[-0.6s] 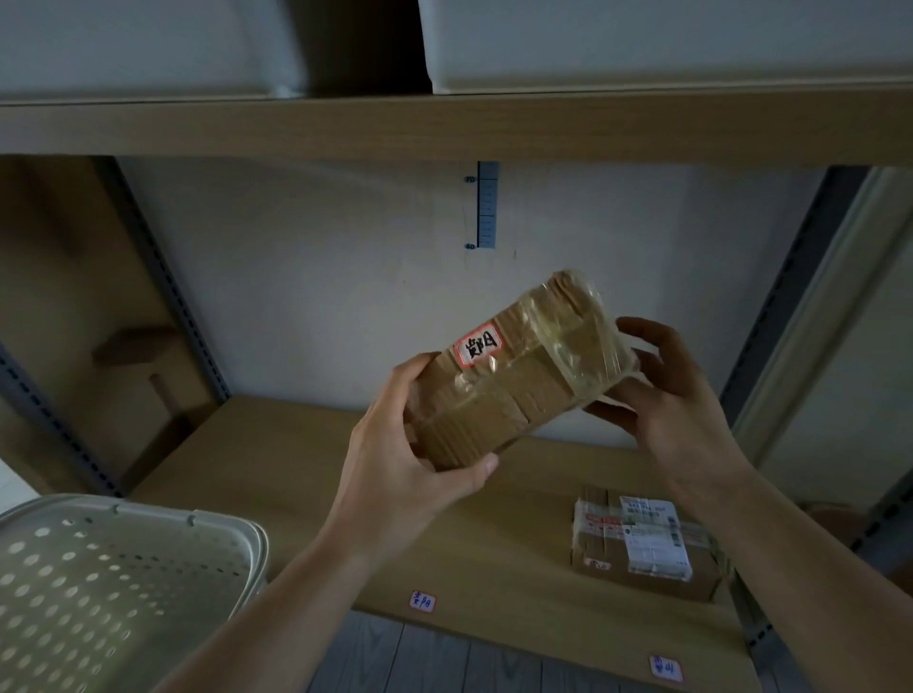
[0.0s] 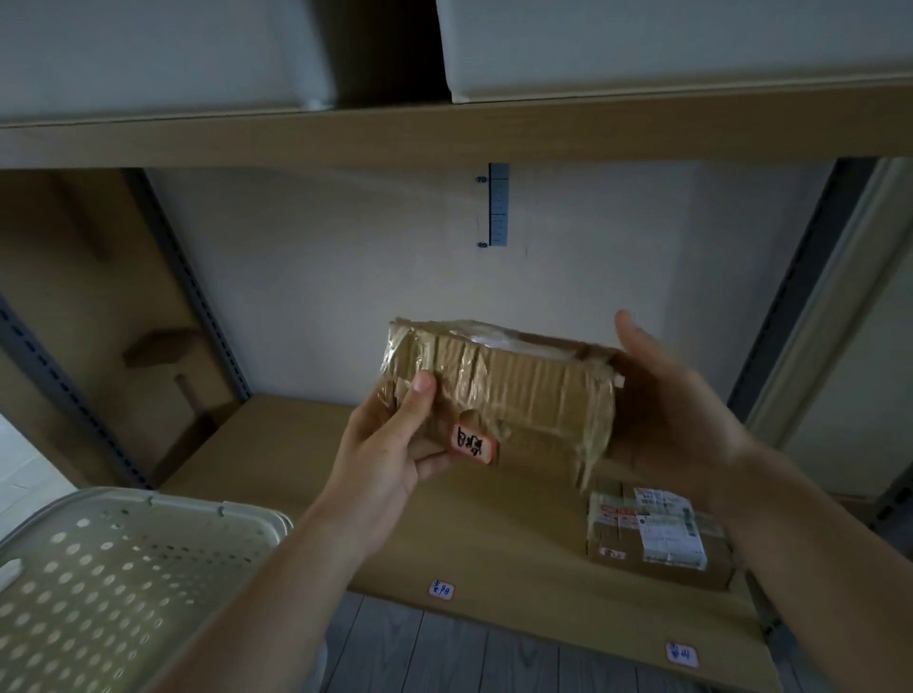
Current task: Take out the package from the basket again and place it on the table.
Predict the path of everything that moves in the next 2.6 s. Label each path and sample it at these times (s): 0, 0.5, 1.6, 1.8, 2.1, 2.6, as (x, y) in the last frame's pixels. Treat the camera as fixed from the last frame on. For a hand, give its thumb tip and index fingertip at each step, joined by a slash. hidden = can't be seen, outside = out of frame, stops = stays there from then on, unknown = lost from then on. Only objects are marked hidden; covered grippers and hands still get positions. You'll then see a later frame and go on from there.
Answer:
taped brown cardboard package: (499, 397) (484, 395) (470, 472) (470, 478) stops
left hand: (434, 375)/(450, 381) (419, 401)/(427, 398) (440, 461)/(441, 454) (439, 468)/(439, 463) (439, 477)/(440, 464) (442, 473)/(431, 468)
right hand: (610, 328)/(543, 367) (515, 433)/(529, 342) (494, 485)/(501, 465) (492, 492)/(499, 475) (493, 496)/(500, 479) (491, 494)/(503, 481)

